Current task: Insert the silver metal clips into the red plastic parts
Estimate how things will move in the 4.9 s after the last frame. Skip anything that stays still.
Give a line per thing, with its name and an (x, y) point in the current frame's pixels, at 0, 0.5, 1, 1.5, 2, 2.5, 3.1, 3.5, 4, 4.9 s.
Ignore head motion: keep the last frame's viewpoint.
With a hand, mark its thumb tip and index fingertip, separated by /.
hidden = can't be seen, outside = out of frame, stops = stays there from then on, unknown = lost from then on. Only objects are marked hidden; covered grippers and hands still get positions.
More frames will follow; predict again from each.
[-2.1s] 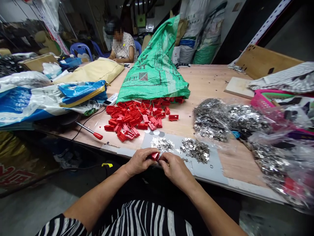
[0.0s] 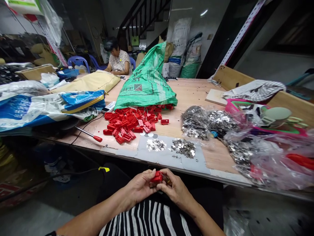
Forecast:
red plastic part: (126, 137) (126, 137) (126, 137) (126, 137) (123, 135) (140, 148) (154, 162) (157, 169) (153, 161) (155, 164)
small yellow-handled screwdriver: (166, 180) (168, 181) (175, 169) (181, 158) (185, 159) (186, 157) (167, 164) (168, 165) (172, 164) (170, 164)
silver metal clip: hidden hidden hidden hidden (177, 156) (177, 156) (158, 163) (160, 164) (162, 162) (160, 162)
left hand: (156, 170)/(154, 174) (155, 174)/(156, 174) (150, 168)/(153, 172) (149, 165)/(150, 162) (131, 142)/(133, 139) (144, 153)/(142, 148) (159, 173)/(154, 150) (158, 168)/(157, 159) (155, 164)/(153, 151) (156, 166)/(158, 159)
right hand: (160, 182)/(158, 178) (162, 182)/(160, 174) (180, 158)/(178, 154) (178, 156)/(177, 156) (181, 157)/(180, 156) (180, 157)/(179, 156) (161, 163)/(160, 164) (162, 165)/(161, 166) (166, 162)/(165, 163) (164, 162)/(160, 166)

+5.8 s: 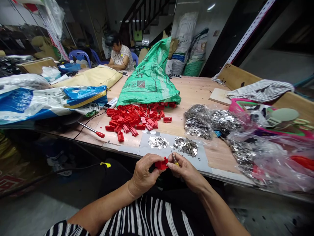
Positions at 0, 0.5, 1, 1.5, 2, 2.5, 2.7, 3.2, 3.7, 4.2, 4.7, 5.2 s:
red plastic part: (161, 165) (160, 164) (158, 161) (153, 156) (152, 155) (150, 152) (151, 152) (155, 154) (157, 154) (154, 151) stops
small yellow-handled screwdriver: (175, 161) (172, 163) (172, 157) (168, 146) (167, 146) (172, 148) (173, 152) (167, 160) (172, 157) (164, 155) (162, 157) (166, 156)
silver metal clip: hidden hidden hidden hidden (163, 147) (166, 147) (164, 150) (161, 158) (165, 156) (159, 155) stops
left hand: (162, 167)/(165, 160) (163, 168)/(163, 160) (161, 164)/(161, 156) (156, 160)/(154, 152) (155, 159)/(154, 151) (153, 156)/(151, 144) (154, 155)/(151, 142) (157, 156)/(157, 145) (160, 158)/(158, 147) (156, 156)/(160, 146) (157, 156)/(160, 147) (156, 156)/(158, 149)
right hand: (168, 162)/(171, 163) (165, 163)/(169, 164) (164, 157)/(167, 158) (166, 147)/(167, 148) (165, 147)/(166, 148) (167, 147)/(168, 149) (165, 150)/(164, 151) (163, 159)/(160, 162) (167, 158)/(164, 155) (164, 157)/(161, 156) stops

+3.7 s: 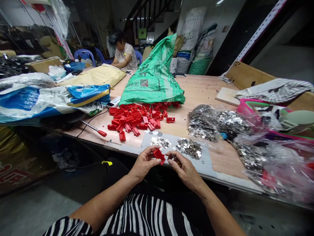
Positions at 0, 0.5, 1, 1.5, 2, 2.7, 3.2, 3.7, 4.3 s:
small yellow-handled screwdriver: (174, 159) (166, 157) (163, 158) (168, 157) (166, 158) (163, 159) (163, 158) hidden hidden
silver metal clip: (166, 158) (160, 156) (160, 155) (161, 156) (161, 157) (160, 157) hidden hidden hidden
left hand: (161, 160)/(160, 148) (158, 157)/(162, 147) (158, 157)/(162, 148) (158, 157)/(160, 150) (158, 157)/(162, 149) (159, 158)/(161, 149) (157, 157)/(162, 152) (159, 158)/(161, 151) (156, 155)/(158, 157)
right hand: (169, 160)/(166, 157) (166, 158)/(163, 157) (165, 158)/(162, 159) (165, 157)/(163, 158) (165, 158)/(163, 160) (165, 159)/(162, 160) (163, 159)/(161, 160) (164, 159)/(161, 159) (165, 164)/(160, 154)

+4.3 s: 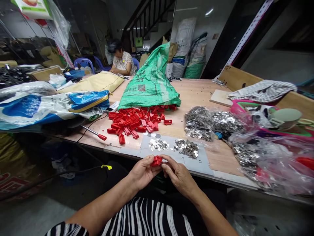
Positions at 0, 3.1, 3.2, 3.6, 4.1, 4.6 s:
left hand: (154, 156)/(156, 158) (154, 172)/(155, 175) (155, 175)/(153, 177) (154, 188)/(148, 184) (136, 155)/(137, 149) (125, 142)/(125, 135)
right hand: (163, 164)/(158, 155) (177, 151)/(177, 148) stops

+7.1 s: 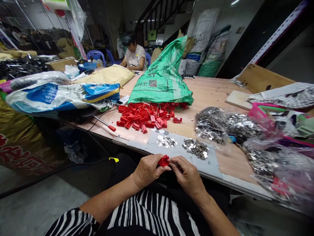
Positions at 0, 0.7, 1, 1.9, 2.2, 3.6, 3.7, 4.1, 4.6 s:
small yellow-handled screwdriver: (177, 166) (178, 164) (179, 163) (178, 160) (177, 159) (174, 158) (174, 158) (180, 160) (178, 163)
right hand: (172, 162)/(168, 162) (173, 161)/(170, 161) (173, 160)/(171, 161) (171, 158)/(172, 162) (171, 160)/(172, 164) (171, 161)/(172, 164) (170, 161)/(172, 164) (171, 159)/(174, 163) (169, 163)/(175, 165)

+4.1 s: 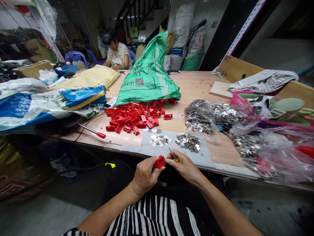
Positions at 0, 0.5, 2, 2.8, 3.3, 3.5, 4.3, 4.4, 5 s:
red plastic part: (159, 163) (162, 167) (159, 161) (150, 150) (152, 150) (152, 149) (158, 153) (159, 154) (154, 150)
small yellow-handled screwdriver: (175, 157) (173, 161) (169, 159) (172, 141) (175, 142) (175, 144) (171, 158) (173, 158) (169, 155)
silver metal clip: hidden hidden hidden hidden (170, 143) (167, 145) (163, 159) (163, 159) (163, 153)
left hand: (162, 167)/(161, 159) (164, 171)/(165, 162) (159, 165)/(161, 157) (147, 147)/(151, 148) (151, 148)/(151, 147) (155, 151)/(153, 145) (159, 153)/(159, 143) (159, 154)/(160, 144) (160, 155)/(158, 147)
right hand: (166, 158)/(170, 161) (164, 163)/(171, 163) (166, 164)/(165, 160) (170, 142)/(171, 143) (171, 142)/(172, 142) (168, 145)/(167, 145) (163, 158)/(162, 161) (163, 160)/(163, 159) (168, 156)/(163, 153)

